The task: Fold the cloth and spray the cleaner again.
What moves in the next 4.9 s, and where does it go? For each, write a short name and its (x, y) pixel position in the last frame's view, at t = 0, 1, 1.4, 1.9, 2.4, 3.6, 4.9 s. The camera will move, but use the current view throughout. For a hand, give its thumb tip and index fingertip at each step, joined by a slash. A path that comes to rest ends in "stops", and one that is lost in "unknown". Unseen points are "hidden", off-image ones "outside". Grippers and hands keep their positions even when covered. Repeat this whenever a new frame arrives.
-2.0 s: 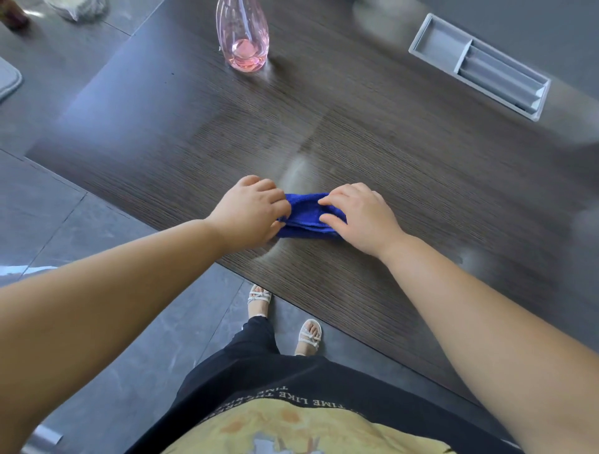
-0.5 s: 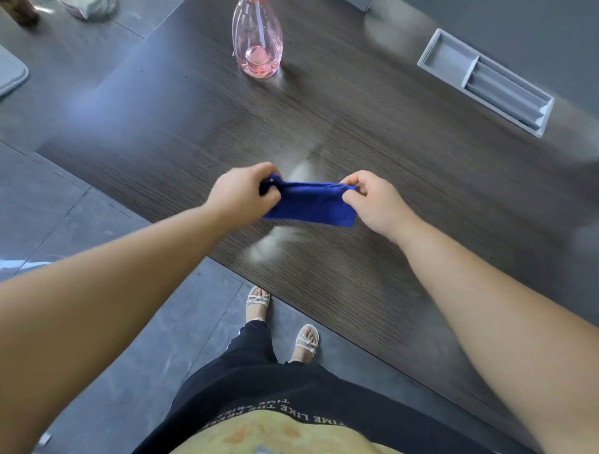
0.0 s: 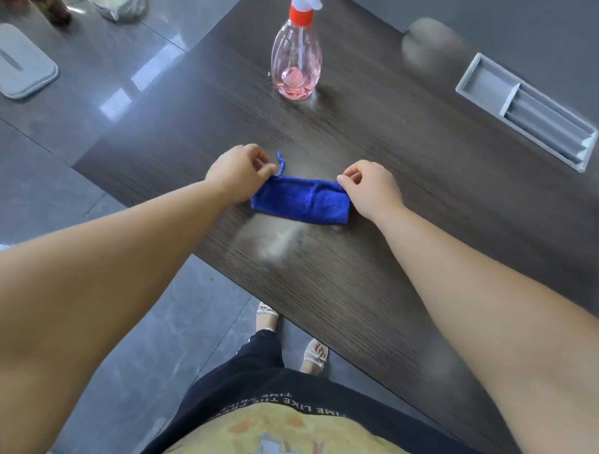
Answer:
pink spray bottle: (297, 51) (310, 72) (358, 116) (375, 253) (342, 277) (381, 278) (338, 277)
left hand: (273, 165)/(266, 165) (246, 183)/(251, 142) (248, 179)/(252, 142) (264, 213)/(263, 170) (269, 197)/(264, 175) (272, 200)/(265, 172) (272, 202)/(265, 171)
right hand: (342, 175)/(345, 176) (282, 51)/(320, 23) (344, 69)/(346, 56) (322, 209)/(309, 175) (277, 214)/(282, 202) (338, 223)/(338, 233) (284, 220)/(274, 204)

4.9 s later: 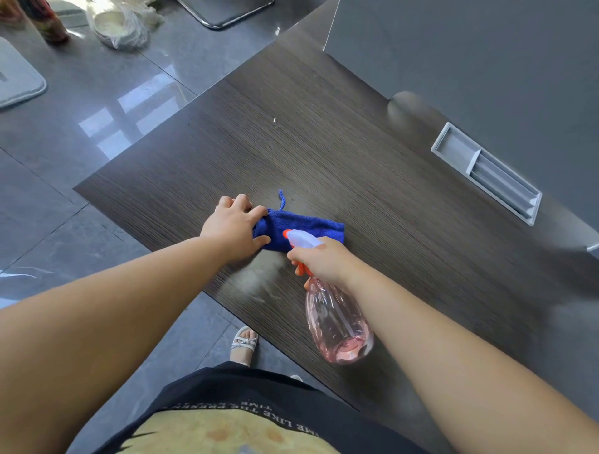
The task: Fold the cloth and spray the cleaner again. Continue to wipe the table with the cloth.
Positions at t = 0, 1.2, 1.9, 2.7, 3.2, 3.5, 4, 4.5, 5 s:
blue cloth: (298, 227) (298, 227) (298, 227) (298, 227) (298, 227) (298, 227) (298, 227) (295, 232) (339, 224)
pink spray bottle: (334, 310) (358, 311) (357, 306) (380, 294) (369, 158) (350, 158) (318, 118) stops
left hand: (272, 235)/(266, 206) (272, 235)/(266, 205) (271, 235)/(266, 205) (264, 201)/(256, 181) (266, 201)/(256, 161) (264, 201)/(255, 162) (265, 202)/(254, 163) (265, 202)/(254, 164) (265, 196)/(255, 166)
right hand: (287, 253)/(277, 238) (320, 251)/(317, 254) (313, 253)/(310, 249) (341, 233)/(335, 210) (376, 108)/(393, 91) (331, 143)/(363, 113) (305, 133)/(330, 110) (302, 224)/(304, 216) (338, 229)/(344, 222)

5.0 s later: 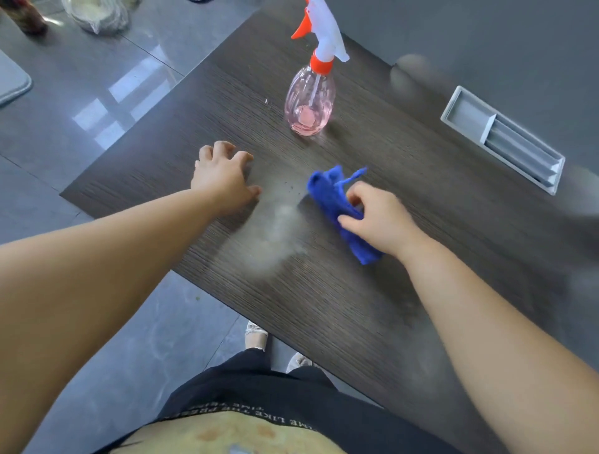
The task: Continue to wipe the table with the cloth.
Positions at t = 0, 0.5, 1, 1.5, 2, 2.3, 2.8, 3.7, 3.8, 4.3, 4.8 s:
blue cloth: (343, 212) (338, 243) (366, 244) (363, 256) (359, 253) (368, 258) (374, 245) (309, 299) (346, 275) (410, 255) (416, 201)
left hand: (262, 186)/(249, 154) (282, 245)/(273, 216) (278, 253)/(276, 218) (277, 246)/(274, 220) (283, 244)/(285, 220) (273, 239)/(281, 218) (269, 235)/(279, 214) (254, 233)/(260, 211) (265, 237)/(270, 218) (315, 233)/(321, 208) (321, 237)/(317, 207)
right hand: (342, 217)/(348, 209) (308, 262)/(316, 219) (339, 243)/(344, 217) (332, 254)/(341, 230) (324, 245)/(338, 222) (345, 266)/(337, 240) (351, 254)/(343, 229) (291, 319)/(273, 298) (327, 291)/(311, 270) (387, 259)/(381, 233) (391, 204)/(385, 184)

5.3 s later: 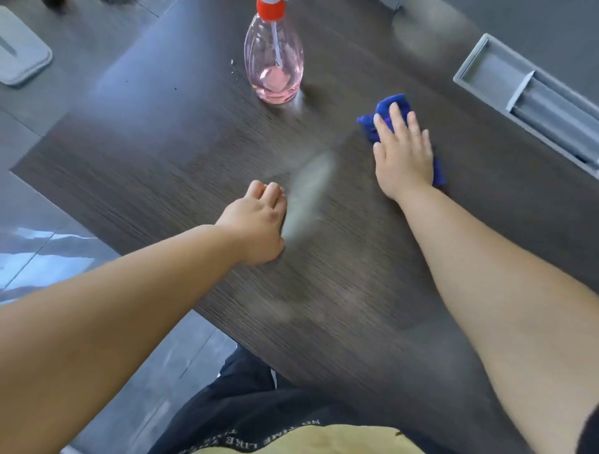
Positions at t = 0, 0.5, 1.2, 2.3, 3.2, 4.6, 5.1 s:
blue cloth: (404, 141) (407, 144) (356, 183) (487, 181) (420, 162) (503, 207) (478, 286)
left hand: (283, 231)/(283, 188) (289, 233)/(287, 184) (289, 233)/(284, 190) (361, 275)/(359, 200) (361, 275)/(360, 199) (394, 303)/(407, 221) (399, 303)/(410, 222)
right hand: (377, 143)/(380, 116) (379, 139)/(388, 110) (331, 205)/(322, 179) (459, 172)/(464, 149) (394, 177)/(387, 152) (470, 205)/(475, 180) (445, 300)/(443, 268)

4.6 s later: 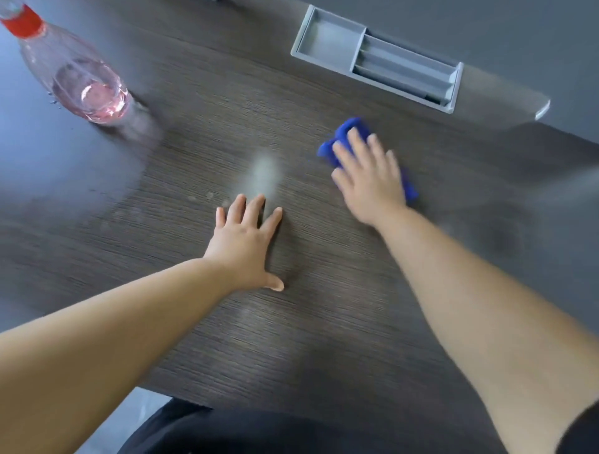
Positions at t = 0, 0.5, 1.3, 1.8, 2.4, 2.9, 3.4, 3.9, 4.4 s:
blue cloth: (367, 162) (363, 244) (297, 259) (260, 288) (271, 345) (386, 380) (445, 413) (491, 428) (499, 410)
left hand: (286, 286)/(279, 202) (287, 285)/(280, 202) (181, 289)/(188, 258) (142, 314)/(153, 277) (191, 355)/(199, 316) (282, 385)/(276, 345) (336, 399)/(330, 353) (349, 387)/(342, 349) (356, 357)/(356, 318)
right hand: (336, 168)/(338, 143) (337, 267)/(332, 236) (252, 255)/(276, 226) (203, 290)/(239, 254) (223, 361)/(243, 319) (344, 359)/(373, 332) (407, 388)/(432, 362) (457, 395)/(485, 376) (468, 372)/(498, 361)

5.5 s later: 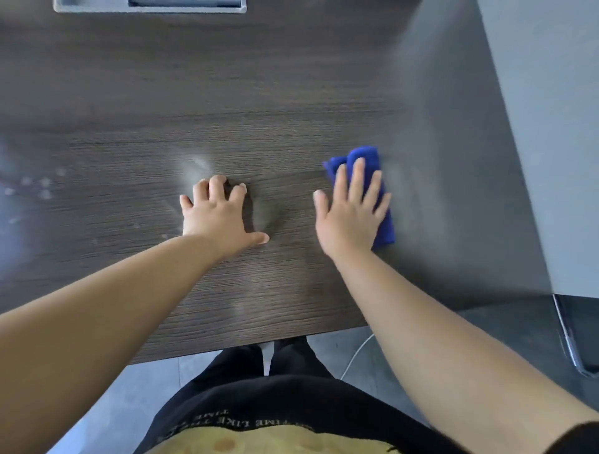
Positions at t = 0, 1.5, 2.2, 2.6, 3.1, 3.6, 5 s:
blue cloth: (362, 196) (339, 115) (315, 82) (282, 79) (252, 80) (286, 87) (214, 209)
left hand: (271, 235)/(242, 184) (258, 202)/(212, 134) (258, 203)/(212, 136) (257, 202)/(212, 137) (257, 202)/(211, 136) (257, 202)/(212, 135) (147, 204)/(108, 157)
right hand: (319, 191)/(344, 167) (299, 114)/(316, 91) (297, 104)/(288, 84) (253, 112)/(252, 83) (233, 114)/(221, 90) (267, 114)/(258, 95) (174, 240)/(185, 204)

